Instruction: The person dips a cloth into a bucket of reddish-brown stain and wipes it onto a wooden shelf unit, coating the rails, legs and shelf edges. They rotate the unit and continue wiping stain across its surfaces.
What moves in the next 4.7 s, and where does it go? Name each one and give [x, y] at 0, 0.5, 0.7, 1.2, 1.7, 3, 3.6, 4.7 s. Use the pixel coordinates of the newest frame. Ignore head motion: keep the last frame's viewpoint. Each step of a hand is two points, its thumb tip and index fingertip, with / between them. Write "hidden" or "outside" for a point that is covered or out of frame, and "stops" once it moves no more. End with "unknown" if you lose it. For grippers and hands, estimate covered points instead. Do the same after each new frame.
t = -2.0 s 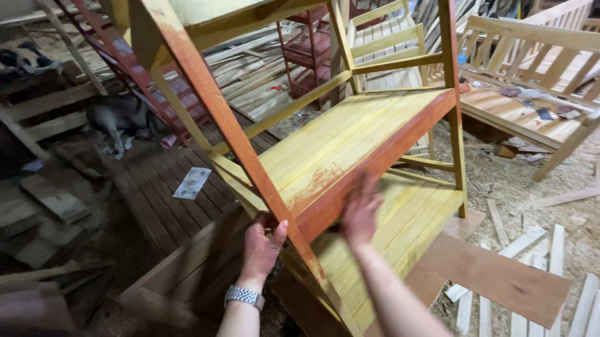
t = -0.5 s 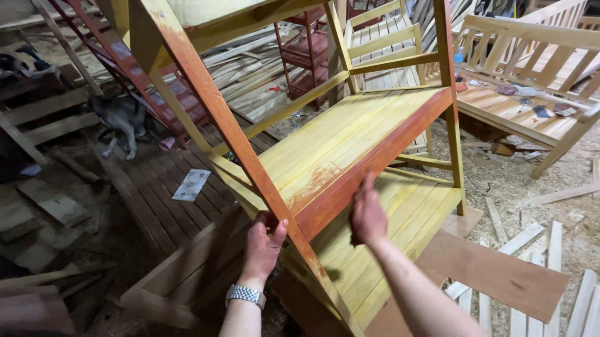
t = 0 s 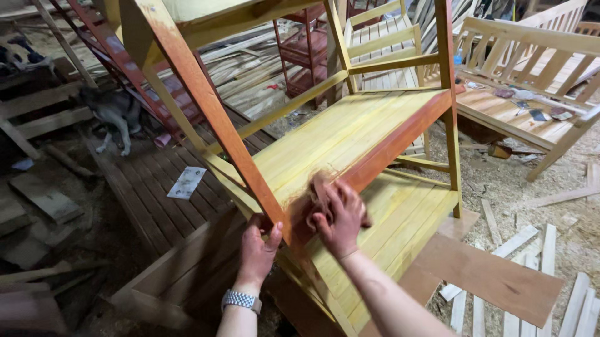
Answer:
reddish-brown stained cloth: [323, 198] [367, 170] [372, 158] [301, 218] [310, 245] [283, 199] [295, 227] [280, 217]
left hand: [282, 224]/[276, 222] [280, 225]/[276, 222] [282, 224]/[277, 222] [282, 220]/[276, 216] [256, 222]/[252, 215] [281, 198]/[252, 178] [250, 204]/[255, 192] [271, 216]/[265, 209]
right hand: [327, 209]/[333, 185] [374, 153]/[380, 155] [378, 149]/[389, 147] [302, 221]/[311, 211] [305, 255]/[315, 240] [311, 220]/[307, 196] [329, 237]/[335, 222] [289, 225]/[295, 206]

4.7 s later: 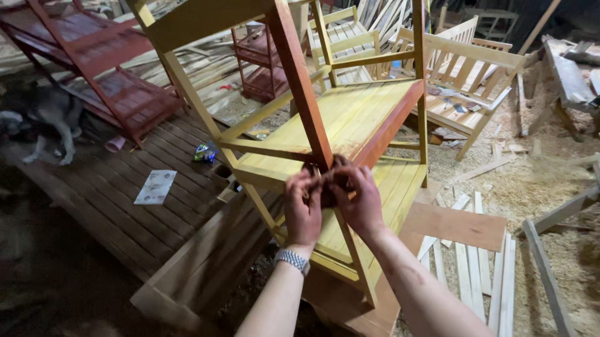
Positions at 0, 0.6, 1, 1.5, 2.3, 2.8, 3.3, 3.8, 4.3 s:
reddish-brown stained cloth: [325, 183] [316, 154] [316, 167] [311, 164] [308, 190] [296, 192] [301, 189] [259, 176] [281, 167]
left hand: [318, 183]/[311, 178] [303, 155]/[287, 141] [298, 157]/[294, 152] [304, 138]/[305, 134] [321, 192]/[316, 142] [303, 189]/[302, 153] [319, 186]/[324, 147] [257, 175]/[262, 144] [307, 185]/[308, 154]
right hand: [333, 189]/[337, 172] [332, 173]/[325, 146] [325, 188]/[331, 173] [308, 183]/[318, 169] [345, 192]/[355, 173] [345, 190]/[352, 167] stops

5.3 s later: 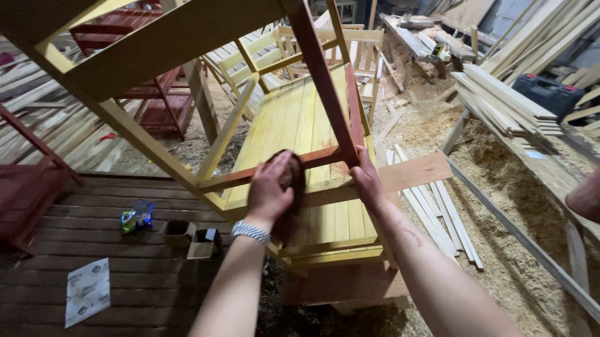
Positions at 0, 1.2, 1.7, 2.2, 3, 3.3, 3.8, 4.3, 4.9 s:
reddish-brown stained cloth: [291, 192] [337, 175] [317, 190] [232, 202] [255, 200] [242, 198] [255, 207] [311, 190] [355, 183]
left hand: [293, 187]/[293, 150] [345, 158]/[317, 115] [309, 184]/[302, 147] [260, 190]/[244, 161] [230, 187]/[207, 175] [263, 188]/[227, 177] [249, 187]/[213, 169] [309, 179]/[279, 154] [350, 186]/[325, 157]
right hand: [354, 171]/[349, 149] [352, 165]/[348, 146] [354, 167]/[349, 147] [352, 169]/[350, 149] [352, 171]/[349, 149] [353, 170]/[349, 149] [351, 170]/[347, 150] [342, 170]/[339, 144] [374, 208]/[360, 161]

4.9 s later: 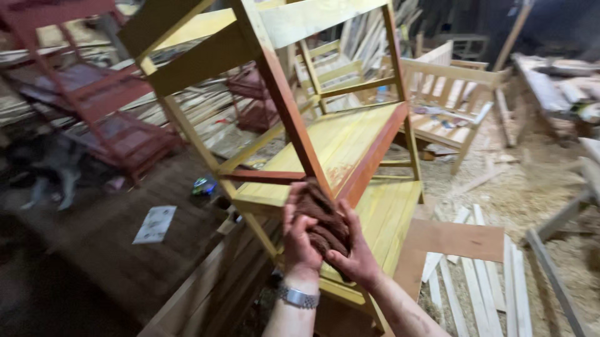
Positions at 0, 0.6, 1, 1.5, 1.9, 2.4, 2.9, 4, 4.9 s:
reddish-brown stained cloth: [322, 220] [326, 199] [315, 189] [271, 107] [304, 182] [259, 114] [297, 194] [315, 216] [331, 245]
left hand: [310, 220]/[300, 185] [295, 206]/[292, 193] [284, 207]/[286, 193] [269, 174]/[268, 162] [261, 195]/[256, 185] [262, 176]/[257, 167] [259, 178]/[255, 169] [287, 226]/[285, 218] [308, 253]/[302, 255]
right hand: [331, 252]/[345, 202] [329, 206]/[349, 173] [307, 186]/[331, 157] [261, 110]/[294, 65] [296, 180]/[312, 142] [254, 104]/[281, 68] [295, 190]/[300, 156] [313, 223]/[317, 188] [332, 259]/[332, 234]

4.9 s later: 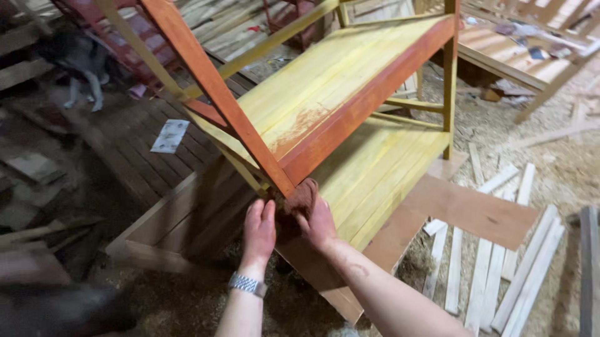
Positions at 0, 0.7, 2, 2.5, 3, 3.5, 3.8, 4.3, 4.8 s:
reddish-brown stained cloth: [300, 198] [295, 201] [314, 230] [296, 212] [283, 199] [315, 234] [303, 215] [328, 237] [304, 202]
left hand: [271, 203]/[268, 202] [275, 222]/[280, 219] [275, 270]/[284, 252] [277, 273]/[291, 257] [274, 284]/[290, 267] [280, 283]/[294, 268] [289, 265]/[300, 253] [295, 284]/[309, 271] [293, 284]/[308, 273]
right hand: [297, 214]/[304, 186] [292, 213]/[305, 184] [311, 237]/[307, 231] [296, 227]/[294, 203] [285, 205]/[279, 193] [318, 246]/[311, 235] [302, 229]/[297, 216] [340, 254]/[333, 237] [302, 215]/[299, 198]

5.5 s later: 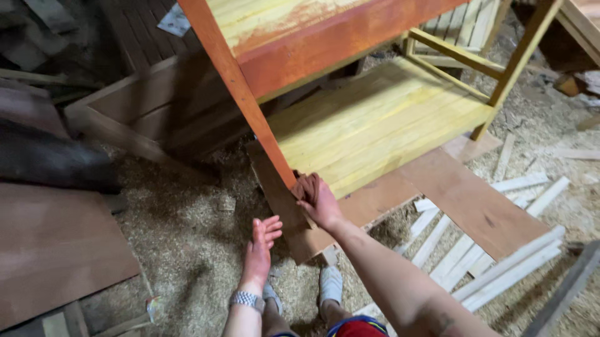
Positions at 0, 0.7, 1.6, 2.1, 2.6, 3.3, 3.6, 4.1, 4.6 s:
reddish-brown stained cloth: [307, 188] [317, 187] [318, 187] [323, 191] [327, 176] [313, 176] [312, 149] [292, 167] [295, 160]
left hand: [256, 221]/[278, 217] [299, 190]/[278, 191] [302, 189]/[285, 194] [295, 193]/[274, 189] [298, 179]/[299, 175] [301, 174]/[302, 167] [285, 171]/[283, 167] [264, 184]/[268, 180] [265, 204]/[267, 199]
right hand: [300, 204]/[307, 179] [316, 210]/[318, 183] [320, 200]/[322, 189] [337, 179]/[327, 173] [342, 168]/[331, 159] [322, 174]/[322, 166] [315, 131]/[312, 121] [285, 161]/[288, 142] [274, 154]/[267, 135]

